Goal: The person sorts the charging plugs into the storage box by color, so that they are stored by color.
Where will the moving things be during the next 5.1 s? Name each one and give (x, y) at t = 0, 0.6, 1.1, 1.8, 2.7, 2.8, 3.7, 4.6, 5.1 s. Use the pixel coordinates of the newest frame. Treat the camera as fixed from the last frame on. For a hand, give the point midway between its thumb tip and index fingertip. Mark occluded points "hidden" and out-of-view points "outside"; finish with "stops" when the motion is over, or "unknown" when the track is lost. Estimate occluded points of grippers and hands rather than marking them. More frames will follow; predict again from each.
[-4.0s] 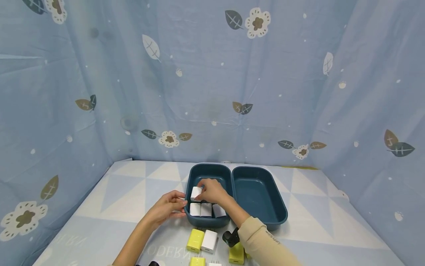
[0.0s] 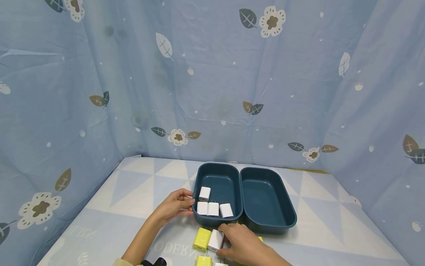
white charging plug: (216, 240) (216, 241) (218, 240) (222, 238) (223, 217) (222, 215) (220, 194) (218, 190) (215, 194)
right hand: (214, 246) (214, 246) (215, 244) (220, 241) (221, 219) (221, 217) (220, 195) (217, 190) (215, 193)

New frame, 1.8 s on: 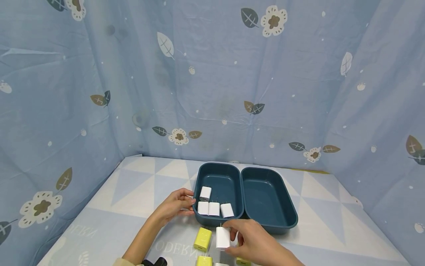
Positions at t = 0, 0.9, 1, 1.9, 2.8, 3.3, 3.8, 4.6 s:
white charging plug: (223, 238) (224, 217) (223, 215) (221, 194) (219, 190) (216, 194) stops
right hand: (221, 241) (222, 219) (222, 217) (220, 195) (218, 190) (216, 193) (215, 194) (216, 217)

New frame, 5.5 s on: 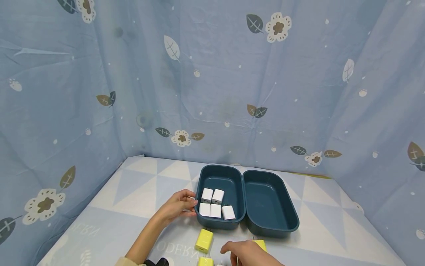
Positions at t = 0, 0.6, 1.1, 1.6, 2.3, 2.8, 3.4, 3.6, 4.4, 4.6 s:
white charging plug: hidden hidden (220, 265) (222, 263) (235, 248) (239, 224) (237, 204) (237, 200) (233, 191) (233, 191)
right hand: (221, 265) outside outside outside (231, 252) (236, 228) (235, 205) (235, 200) (231, 191) (231, 191)

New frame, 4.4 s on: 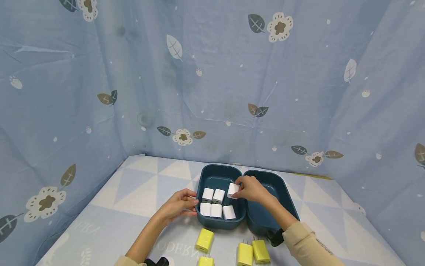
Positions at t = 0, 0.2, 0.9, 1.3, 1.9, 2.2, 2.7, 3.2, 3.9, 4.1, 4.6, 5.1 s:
yellow charging plug: (261, 251) (261, 251) (261, 251) (261, 251) (261, 251) (261, 251) (262, 247) (262, 247) (263, 246) (266, 246) (271, 218) (262, 205)
right hand: (232, 190) (231, 191) (231, 190) (236, 193) (254, 229) (260, 249) (260, 251) (259, 251) (262, 246) (265, 244) (272, 218) (262, 205)

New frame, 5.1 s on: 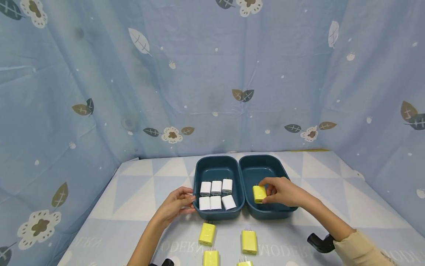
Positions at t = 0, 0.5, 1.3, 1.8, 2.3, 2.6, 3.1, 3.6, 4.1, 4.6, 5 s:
yellow charging plug: (249, 242) (249, 242) (249, 242) (249, 242) (249, 242) (249, 242) (249, 242) (249, 242) (249, 241) (250, 242) (260, 234)
right hand: (259, 195) (255, 198) (255, 197) (256, 199) (251, 232) (251, 239) (249, 246) (246, 246) (247, 244) (248, 245) (259, 237)

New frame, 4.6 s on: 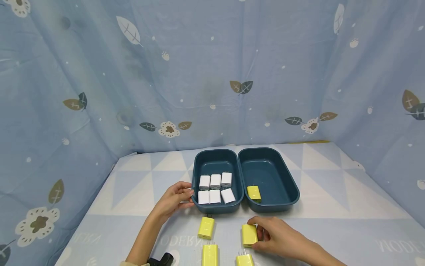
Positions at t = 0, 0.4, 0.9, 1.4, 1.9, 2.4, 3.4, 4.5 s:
yellow charging plug: (250, 235) (259, 228) (271, 205) (271, 193) (269, 190) (269, 193) (267, 196) (267, 198)
right hand: (247, 239) (258, 231) (270, 207) (270, 194) (269, 190) (268, 194) (267, 192) (247, 259)

